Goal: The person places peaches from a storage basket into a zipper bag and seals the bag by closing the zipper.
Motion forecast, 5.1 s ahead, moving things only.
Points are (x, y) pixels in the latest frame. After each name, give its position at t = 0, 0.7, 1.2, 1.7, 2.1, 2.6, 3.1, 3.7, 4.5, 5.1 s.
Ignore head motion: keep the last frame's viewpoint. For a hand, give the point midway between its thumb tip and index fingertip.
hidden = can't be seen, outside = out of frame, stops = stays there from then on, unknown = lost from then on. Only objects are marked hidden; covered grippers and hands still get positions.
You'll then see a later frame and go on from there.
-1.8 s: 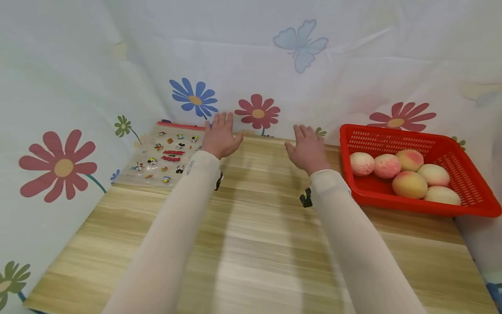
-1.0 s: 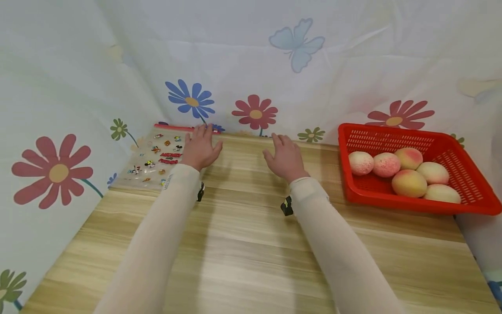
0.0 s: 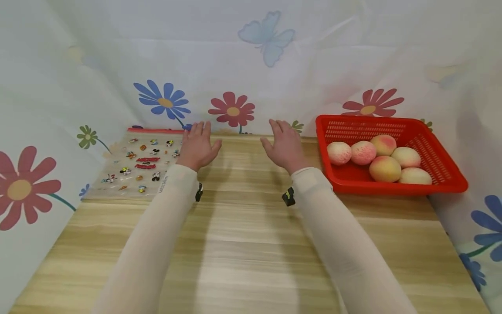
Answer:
left hand: (211, 131) (235, 129) (248, 129) (264, 132) (274, 132) (285, 135) (293, 138) (305, 142) (316, 148) (320, 149)
right hand: (262, 130) (286, 126) (305, 126) (329, 128) (348, 129) (367, 130) (382, 132) (407, 136) (427, 148) (427, 155)

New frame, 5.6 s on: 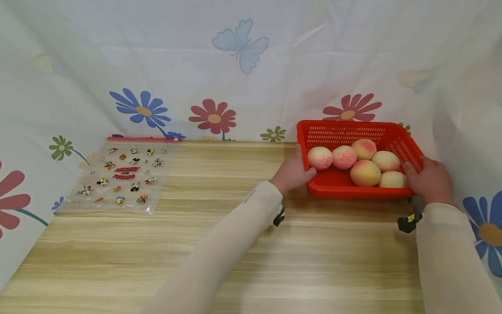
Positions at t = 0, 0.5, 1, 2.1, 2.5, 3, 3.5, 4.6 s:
red plastic basket: (365, 160) (358, 160) (348, 160) (325, 159) (316, 159) (306, 158) (296, 159) (272, 157)
left hand: (301, 155) (294, 153) (284, 153) (262, 153) (255, 152) (244, 153) (234, 153) (212, 153)

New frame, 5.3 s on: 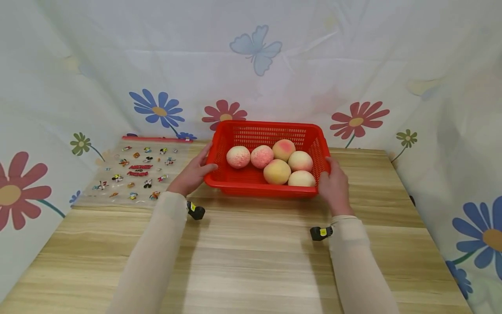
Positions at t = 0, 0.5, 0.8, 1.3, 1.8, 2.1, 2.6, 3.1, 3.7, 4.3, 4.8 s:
left hand: (212, 153) (207, 153) (207, 153) (207, 153) (205, 153) (203, 151) (189, 148) (175, 151) (161, 150) (152, 156) (153, 164)

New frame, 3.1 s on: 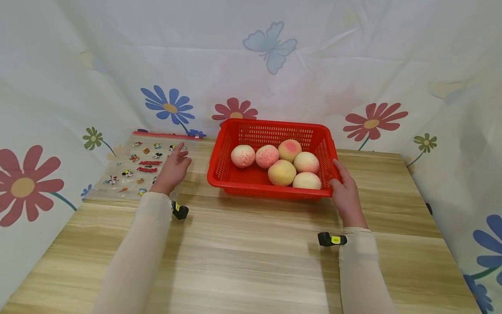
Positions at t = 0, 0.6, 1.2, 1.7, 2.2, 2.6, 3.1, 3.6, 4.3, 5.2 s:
clear cartoon-printed zipper bag: (144, 167) (144, 167) (144, 167) (145, 166) (146, 166) (146, 166) (147, 167) (149, 169) (151, 172) (154, 174)
left hand: (184, 149) (171, 147) (162, 152) (162, 161) (164, 171) (166, 171) (167, 172) (167, 171) (169, 177) (166, 182)

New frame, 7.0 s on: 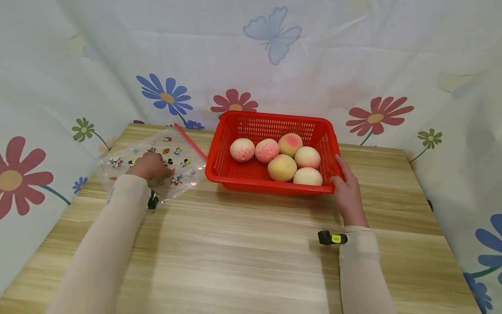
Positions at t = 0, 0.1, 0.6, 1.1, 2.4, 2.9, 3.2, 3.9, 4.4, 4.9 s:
clear cartoon-printed zipper bag: (151, 167) (152, 166) (154, 163) (152, 161) (150, 159) stops

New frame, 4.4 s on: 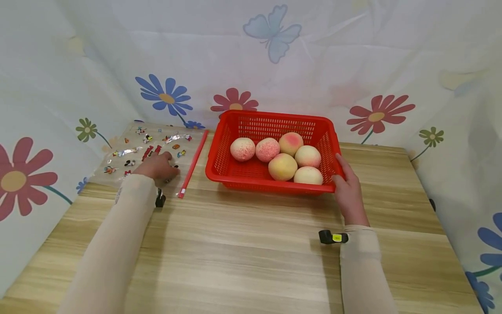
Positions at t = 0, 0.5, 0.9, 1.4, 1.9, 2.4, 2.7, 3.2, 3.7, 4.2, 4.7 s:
left hand: (173, 165) (173, 164) (174, 165) (175, 161) (190, 158) (191, 160) (191, 160) (188, 157) (183, 157) (180, 152) (181, 149)

